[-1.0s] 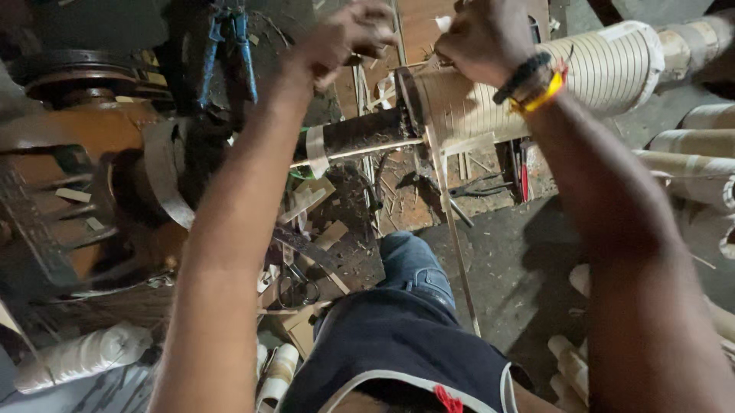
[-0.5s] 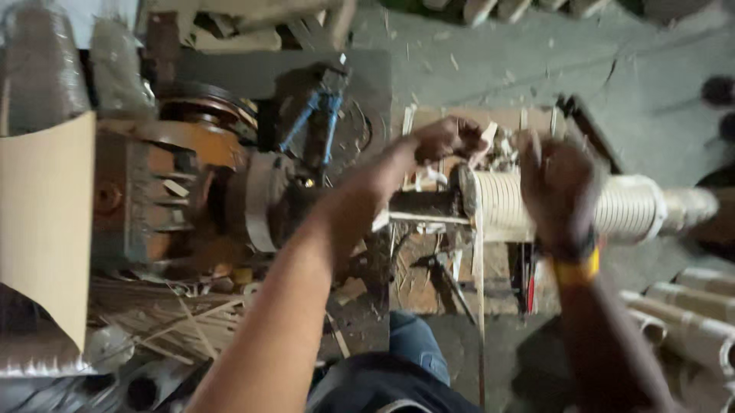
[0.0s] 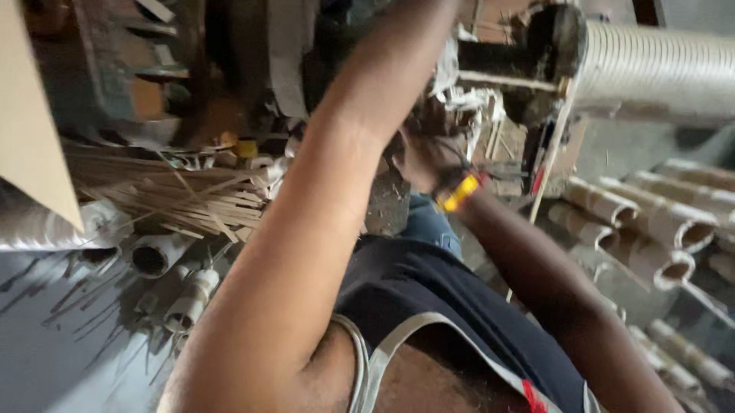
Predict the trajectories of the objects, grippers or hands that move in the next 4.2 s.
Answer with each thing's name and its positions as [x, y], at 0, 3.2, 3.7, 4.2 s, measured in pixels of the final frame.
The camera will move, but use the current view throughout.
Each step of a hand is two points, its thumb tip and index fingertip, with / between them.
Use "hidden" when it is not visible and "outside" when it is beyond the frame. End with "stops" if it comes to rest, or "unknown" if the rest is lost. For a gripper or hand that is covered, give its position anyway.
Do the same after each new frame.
right hand: [393, 155]/[396, 98] [667, 24]/[675, 9] [636, 9]/[645, 18] [655, 143]/[645, 154]

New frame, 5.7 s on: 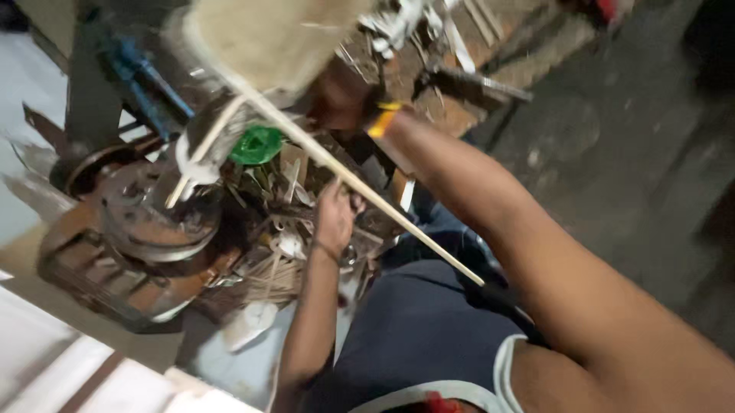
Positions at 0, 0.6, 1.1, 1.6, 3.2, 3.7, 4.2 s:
left hand: [335, 171]/[347, 171] [351, 201]/[350, 195] [140, 207]/[114, 199] [125, 194]/[131, 191] [147, 224]/[100, 206] [168, 233]/[99, 201] [126, 235]/[86, 226]
right hand: [298, 64]/[284, 75] [277, 52]/[275, 40] unknown

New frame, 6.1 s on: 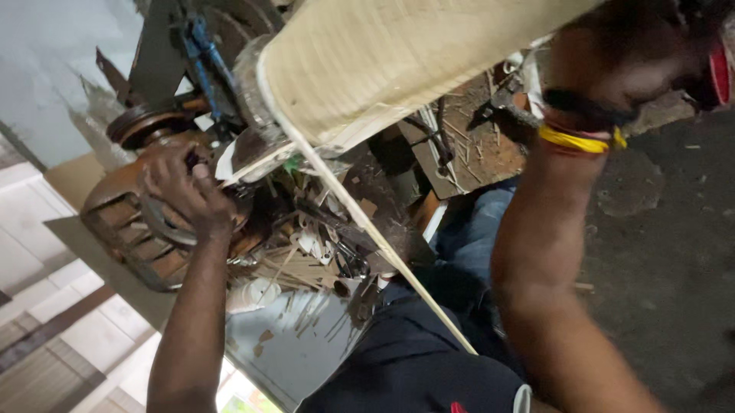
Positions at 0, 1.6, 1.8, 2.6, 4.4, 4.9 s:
left hand: [199, 167]/[192, 146] [205, 152]/[202, 141] [204, 154]/[200, 139] [211, 149]/[203, 135] unknown
right hand: [687, 13]/outside outside outside outside [370, 181]/[383, 183] [513, 165]/[515, 152]

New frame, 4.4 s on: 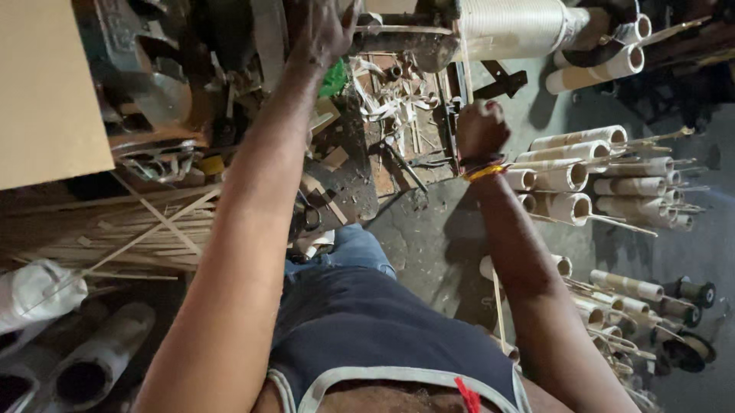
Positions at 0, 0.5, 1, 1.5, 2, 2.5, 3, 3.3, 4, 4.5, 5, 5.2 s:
metal pliers: [430, 162] [430, 162] [430, 162] [430, 162] [430, 161] [418, 168] [419, 217] [390, 228] [395, 217] [410, 170] [437, 149] [432, 153]
right hand: [468, 77]/[477, 78] [471, 123]/[472, 118] [318, 199]/[326, 169] [415, 165]/[441, 142] [408, 160]/[411, 155] [419, 159]/[422, 149] [440, 202]/[426, 196] [400, 240]/[392, 220] [387, 232]/[389, 212] [393, 184]/[400, 170] [414, 151]/[432, 135] [415, 149]/[416, 148]

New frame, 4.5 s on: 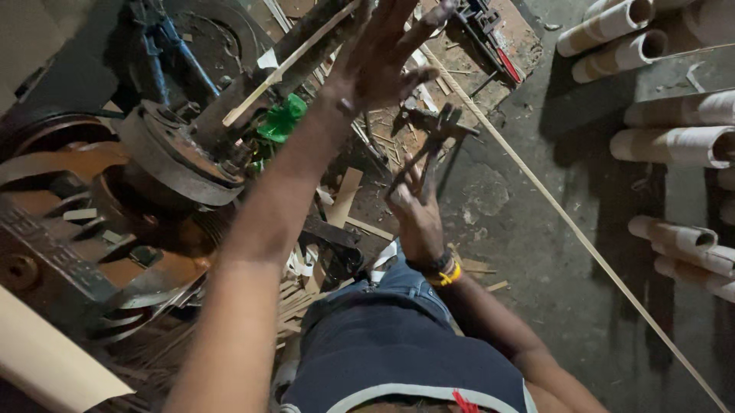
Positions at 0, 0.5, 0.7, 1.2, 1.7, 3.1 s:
metal pliers: [427, 153] [436, 119] [439, 117] [446, 115] [449, 109] [449, 99]
left hand: [430, 77]/[445, 7] [436, 52]/[441, 36] [437, 56]/[443, 40] [440, 56]/[440, 45] stops
right hand: [407, 192]/[413, 163] [409, 146]/[420, 115] [414, 136]/[419, 127] [416, 130]/[422, 119] [437, 122]/[423, 125] [426, 116]/[417, 118]

